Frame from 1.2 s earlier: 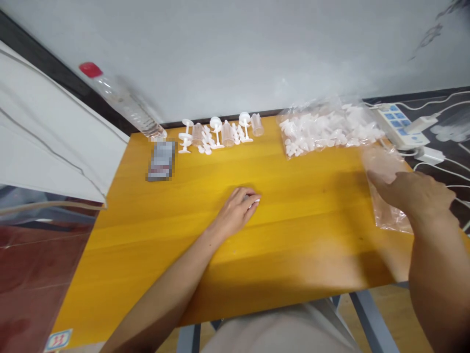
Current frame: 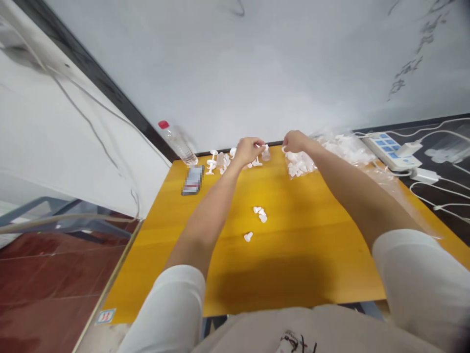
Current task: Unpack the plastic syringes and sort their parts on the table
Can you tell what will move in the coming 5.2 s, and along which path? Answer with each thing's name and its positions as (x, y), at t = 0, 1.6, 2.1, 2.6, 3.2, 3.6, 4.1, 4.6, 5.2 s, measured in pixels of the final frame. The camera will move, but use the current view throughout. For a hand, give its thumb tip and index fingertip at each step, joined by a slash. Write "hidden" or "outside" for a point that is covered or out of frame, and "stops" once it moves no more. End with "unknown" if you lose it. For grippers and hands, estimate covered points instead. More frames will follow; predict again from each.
clear plastic syringe bag: (301, 163) (301, 163) (301, 163) (301, 163) (301, 163) (301, 163) (301, 163) (301, 159) (270, 194)
small white nozzle tip: hidden (249, 230) (249, 230) (249, 230) (255, 208) hidden hidden hidden hidden
small white nozzle tip: (248, 236) (248, 236) (248, 236) (248, 236) (262, 231) (284, 199) (282, 172) (269, 163) hidden
small white nozzle tip: (257, 210) (255, 204) (270, 154) hidden hidden hidden hidden hidden hidden
small white nozzle tip: (263, 216) (275, 179) (275, 156) hidden hidden hidden hidden hidden hidden
left hand: (264, 149)/(264, 147) (253, 209)/(256, 210) (273, 161)/(274, 160) (262, 172)/(263, 169) (256, 209)/(257, 211) (279, 162)/(278, 161) (281, 173)/(279, 173) (273, 166)/(272, 164) (252, 190)/(269, 192)
right hand: (287, 151)/(284, 148) (275, 181)/(272, 179) (272, 159)/(274, 154) unknown

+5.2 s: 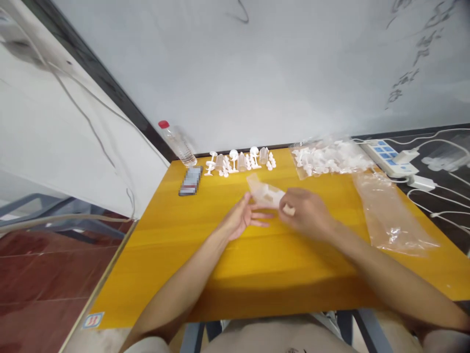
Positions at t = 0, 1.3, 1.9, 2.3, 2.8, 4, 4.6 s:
clear plastic syringe bag: (269, 196) (284, 220) (300, 212) (320, 214) stops
white syringe plunger: (264, 194) (274, 222) (241, 211) (244, 205) (253, 209) (256, 209) (249, 207)
clear syringe barrel: (278, 200) (292, 221) (276, 211) (281, 204) (268, 207) (264, 207) (262, 203)
small white nozzle tip: hidden hidden hidden (300, 203) hidden (278, 197) (278, 198)
left hand: (250, 192)/(267, 194) (274, 228)/(275, 223) (220, 215)/(215, 210) (222, 207)/(217, 200) (258, 209)/(252, 205) (255, 209)/(255, 207) (253, 215)/(248, 202)
right hand: (281, 207)/(280, 209) (273, 233)/(272, 200) (296, 222)/(297, 191) (304, 193)/(300, 202) (279, 186)/(287, 207) (278, 192)/(284, 204) (276, 191)/(287, 209)

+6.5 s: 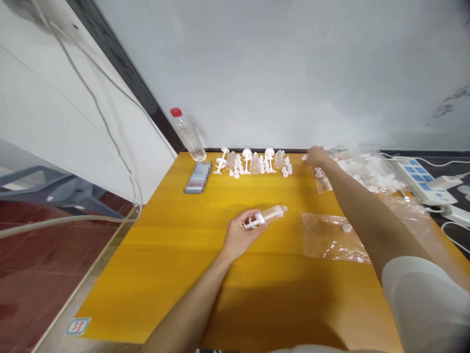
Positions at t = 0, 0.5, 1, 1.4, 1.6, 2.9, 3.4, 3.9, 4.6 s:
clear plastic syringe bag: (335, 237) (335, 237) (335, 237) (335, 237) (335, 237) (335, 237) (346, 241) (334, 241) (303, 236)
white syringe plunger: (258, 220) (298, 197) (297, 167) (296, 163) stops
clear syringe barrel: (273, 213) (308, 179) (305, 168) (304, 163) stops
bagged syringe kit: hidden hidden hidden hidden hidden (353, 173) (377, 198) (430, 253) (430, 253)
left hand: (268, 224)/(261, 215) (305, 201)/(291, 195) (300, 151)/(292, 156) (299, 150)/(293, 153) (301, 152)/(293, 155) (304, 230)/(303, 225) (308, 240)/(302, 223) (288, 231)/(286, 220) (277, 250)/(284, 246)
right hand: (304, 160)/(307, 158) (305, 179)/(300, 189) unknown

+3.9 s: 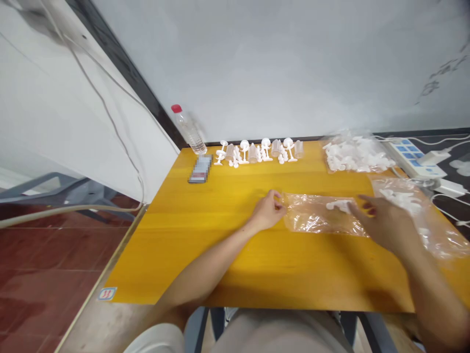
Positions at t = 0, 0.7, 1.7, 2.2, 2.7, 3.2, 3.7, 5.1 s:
clear plastic syringe bag: (326, 215) (299, 214) (296, 212) (290, 214) (293, 209) (293, 209) (295, 211) (299, 210)
small white nozzle tip: hidden hidden hidden (275, 197) (309, 149) (305, 147) stops
left hand: (284, 209)/(282, 200) (274, 224)/(280, 221) (262, 217)/(266, 213) (278, 198)/(278, 180) (252, 202)/(251, 200) (256, 212)/(256, 215) (266, 212)/(266, 211) (270, 216)/(271, 210)

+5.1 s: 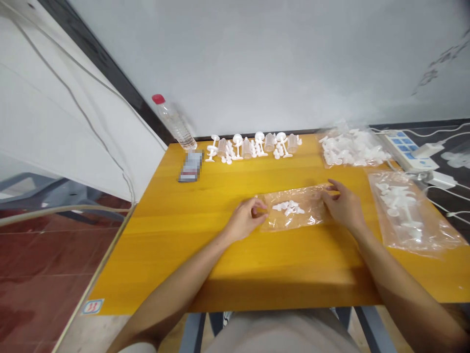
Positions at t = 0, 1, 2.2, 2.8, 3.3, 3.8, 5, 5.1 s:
clear plastic syringe bag: (296, 208) (302, 209) (302, 207) (300, 210) (297, 220) stops
left hand: (266, 215)/(266, 209) (282, 214)/(283, 203) (276, 212)/(280, 207) (262, 206)/(263, 203) (285, 178)/(285, 176) (277, 173)/(283, 169) (289, 157)/(290, 155) (306, 145)/(307, 144)
right hand: (322, 192)/(328, 180) (292, 210)/(286, 200) (283, 217)/(280, 201) (287, 217)/(285, 202) (287, 186)/(284, 182) (297, 178)/(291, 174) (308, 149)/(307, 155) (309, 148)/(307, 153)

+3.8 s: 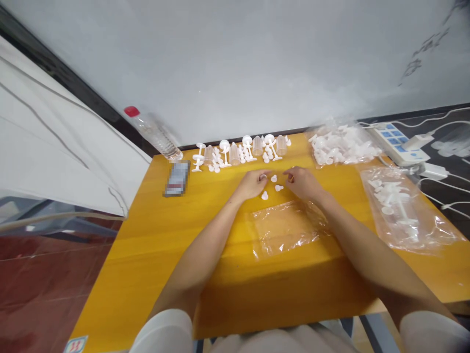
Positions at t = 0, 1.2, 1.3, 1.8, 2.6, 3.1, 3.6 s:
small white nozzle tip: (279, 188) (279, 188) (279, 188) (279, 188) (303, 152) (295, 146) hidden
small white nozzle tip: (264, 196) (264, 196) (264, 196) (264, 196) (264, 196) (264, 197) (284, 169)
left hand: (266, 178)/(273, 173) (277, 161)/(278, 159) (294, 147)/(295, 145) (286, 145)/(287, 142) (293, 151)/(294, 152) (265, 204)/(263, 200) (285, 172)/(287, 171)
right hand: (287, 182)/(281, 177) (297, 150)/(297, 155) (298, 148)/(297, 153) (295, 143)/(292, 149) (303, 156)/(300, 155) (294, 154)/(293, 148) (297, 149)/(301, 135)

